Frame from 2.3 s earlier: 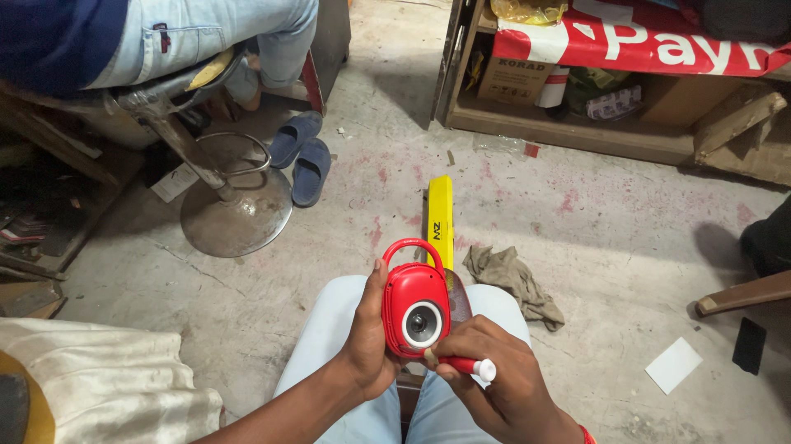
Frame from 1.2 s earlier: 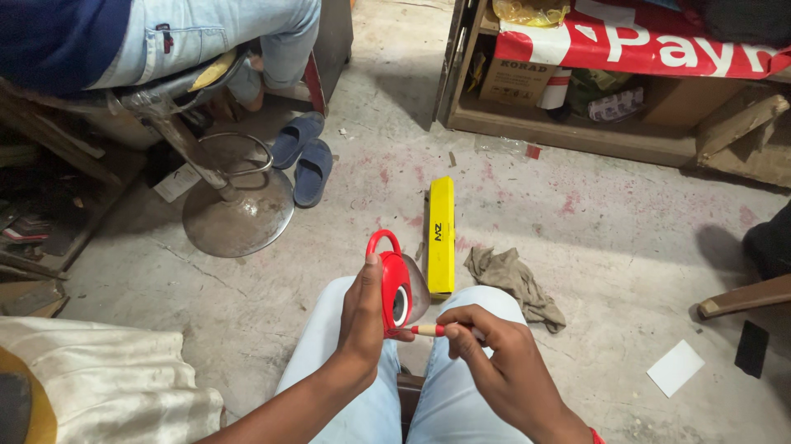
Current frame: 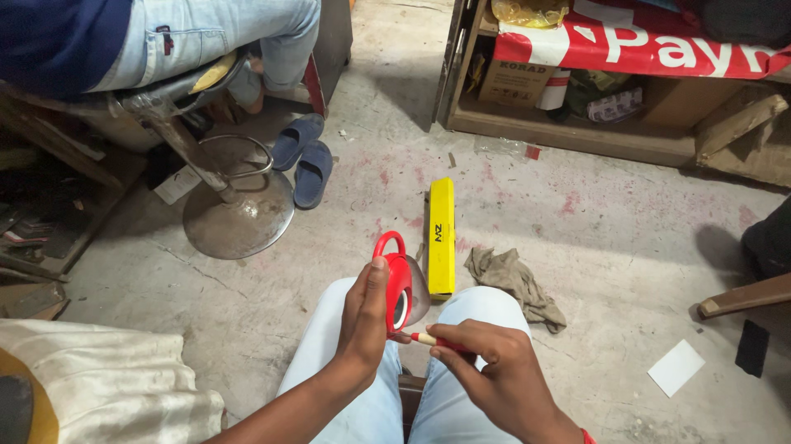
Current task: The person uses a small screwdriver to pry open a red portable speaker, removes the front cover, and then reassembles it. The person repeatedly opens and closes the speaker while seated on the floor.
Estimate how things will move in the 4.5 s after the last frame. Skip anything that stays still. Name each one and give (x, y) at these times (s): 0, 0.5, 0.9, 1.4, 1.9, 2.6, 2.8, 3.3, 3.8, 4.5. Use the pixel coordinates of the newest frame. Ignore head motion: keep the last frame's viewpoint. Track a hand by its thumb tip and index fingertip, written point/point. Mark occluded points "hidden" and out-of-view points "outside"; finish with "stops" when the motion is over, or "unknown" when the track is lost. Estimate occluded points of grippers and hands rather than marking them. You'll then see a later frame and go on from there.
red portable speaker with loose grille cover: (397, 291) (400, 299) (402, 302) (405, 306) (404, 304) (404, 301) (407, 304) (407, 304) (410, 306) (423, 324)
small red screwdriver with white cap: (445, 343) (450, 347) (450, 349) (456, 350) stops
left hand: (375, 261)/(401, 266) (378, 266)/(403, 272) (378, 266)/(407, 281) (379, 267)/(412, 285) (376, 262)/(415, 287) (375, 262)/(414, 284) (380, 262)/(417, 288) (379, 262)/(419, 288) (381, 265)/(422, 293) (387, 275)/(443, 309)
right hand: (434, 351)/(429, 331) (437, 347)/(435, 338) (436, 360)/(436, 348) (440, 346)/(451, 348) (435, 361)/(440, 348) (443, 367)/(442, 355) (430, 364)/(447, 342) (437, 362)/(447, 345) (440, 354)/(453, 341) (447, 365)/(484, 321)

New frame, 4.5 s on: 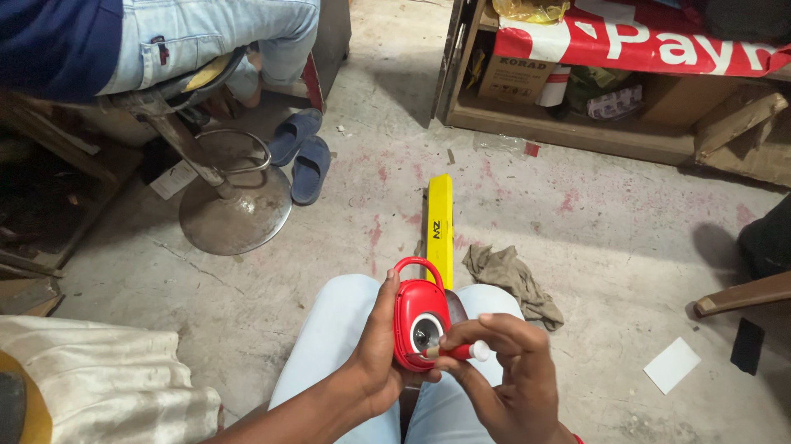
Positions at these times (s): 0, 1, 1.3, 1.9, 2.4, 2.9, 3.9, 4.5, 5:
small red screwdriver with white cap: (455, 352) (446, 351) (445, 353) (451, 350) (446, 350) (449, 351) (477, 359) (449, 362) (451, 361)
right hand: (445, 364)/(481, 319) (451, 363)/(474, 345) (439, 376)/(473, 351) (450, 360)/(480, 343) (448, 360)/(473, 340) (447, 364)/(474, 343) (471, 370)/(520, 360) (437, 377)/(477, 362) (442, 373)/(481, 356)

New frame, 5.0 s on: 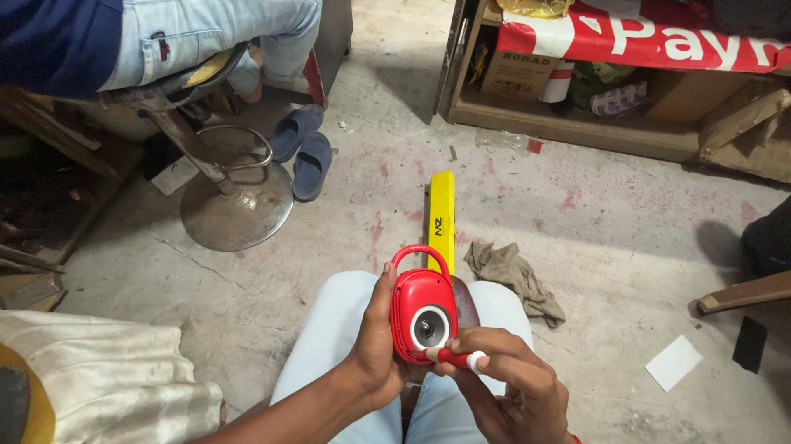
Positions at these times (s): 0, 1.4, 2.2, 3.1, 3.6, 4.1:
small red screwdriver with white cap: (452, 358) (447, 355) (447, 355) (504, 330) (493, 336) (484, 341)
left hand: (383, 264)/(444, 293) (381, 262)/(444, 295) (382, 262)/(448, 298) (361, 252)/(443, 276) (361, 254)/(443, 280) (361, 252)/(440, 283)
right hand: (443, 370)/(483, 353) (446, 375)/(477, 357) (448, 367)/(477, 354) (506, 336)/(544, 326) (496, 342)/(533, 332) (480, 347)/(515, 337)

